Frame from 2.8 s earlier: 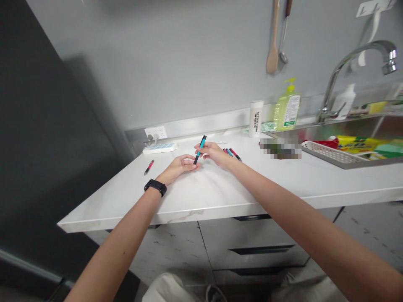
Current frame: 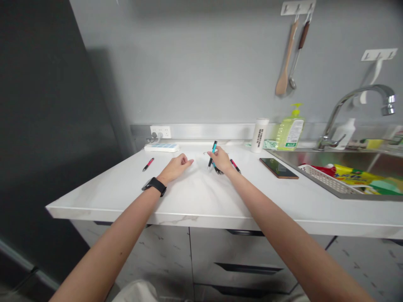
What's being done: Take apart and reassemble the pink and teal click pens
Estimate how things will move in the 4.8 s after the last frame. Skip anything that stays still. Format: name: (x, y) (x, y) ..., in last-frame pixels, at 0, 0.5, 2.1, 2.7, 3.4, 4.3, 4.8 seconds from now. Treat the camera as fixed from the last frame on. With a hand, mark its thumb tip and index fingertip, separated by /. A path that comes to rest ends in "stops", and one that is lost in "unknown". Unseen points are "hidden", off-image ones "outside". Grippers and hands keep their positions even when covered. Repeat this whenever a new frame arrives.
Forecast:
teal click pen: (213, 154) (210, 162) (210, 166) stops
pink click pen: (148, 164) (148, 164) (148, 164) (148, 164) (148, 164) (148, 164) (164, 162)
left hand: (192, 162)/(187, 165) (182, 167)/(181, 166) (152, 167)/(150, 165) (154, 168)/(152, 164) (158, 169)/(154, 164) (179, 164)/(180, 163) (165, 165)/(162, 162)
right hand: (207, 154)/(210, 152) (209, 164)/(212, 159) (218, 163)/(218, 165) (217, 166)/(214, 166) (217, 167)/(217, 165) (211, 168)/(209, 168) (213, 163)/(213, 163)

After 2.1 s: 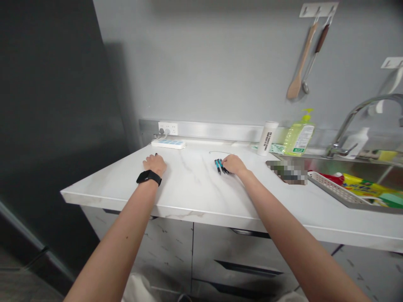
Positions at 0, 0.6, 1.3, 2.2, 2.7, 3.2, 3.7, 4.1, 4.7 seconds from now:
pink click pen: (156, 156) (156, 156) (156, 156) (156, 156) (172, 156) (189, 155) (207, 155) (205, 158) (206, 159)
left hand: (160, 162)/(158, 160) (161, 163)/(160, 159) (166, 164)/(162, 159) (186, 161)/(187, 160) (172, 161)/(169, 157) unknown
right hand: (224, 163)/(224, 165) (223, 165)/(219, 165) (223, 167)/(223, 165) (217, 167)/(215, 167) (220, 162)/(219, 162) (222, 156)/(219, 156) (214, 151)/(213, 153) (211, 157)/(211, 156) (210, 163)/(210, 155)

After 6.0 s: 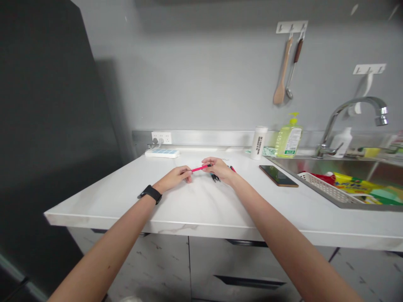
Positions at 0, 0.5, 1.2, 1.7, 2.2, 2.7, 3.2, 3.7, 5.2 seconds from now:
pink click pen: (196, 169) (196, 171) (196, 171) (202, 166) (208, 167) (202, 172) (197, 175) stops
black pen grip section: (188, 172) (187, 176) (186, 179) (184, 181) (182, 177) (179, 178) (177, 179) (174, 179) hidden
thin white pen refill: hidden hidden hidden (193, 175) (192, 176) (189, 177) (186, 174) hidden (202, 166)
left hand: (193, 173)/(192, 177) (192, 172)/(190, 179) (193, 172)/(189, 179) (193, 177)/(191, 179) (185, 179)/(187, 180) (183, 180)/(185, 179) (182, 177)/(182, 177) (182, 177)/(181, 178) (184, 177)/(181, 174)
right hand: (204, 171)/(202, 163) (203, 171)/(202, 163) (202, 170)/(203, 163) (205, 164)/(206, 160) (210, 166)/(211, 161) (205, 172)/(206, 168) (200, 178)/(198, 180) (198, 178)/(198, 179) (203, 161)/(204, 162)

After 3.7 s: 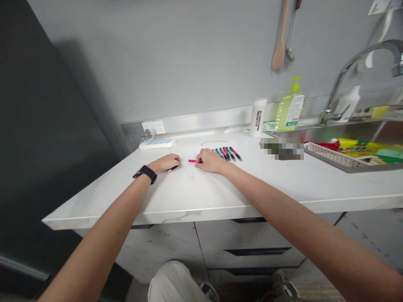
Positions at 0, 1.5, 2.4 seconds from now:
right hand: (197, 164)/(197, 165) (199, 145)/(200, 146) (200, 144)/(199, 144)

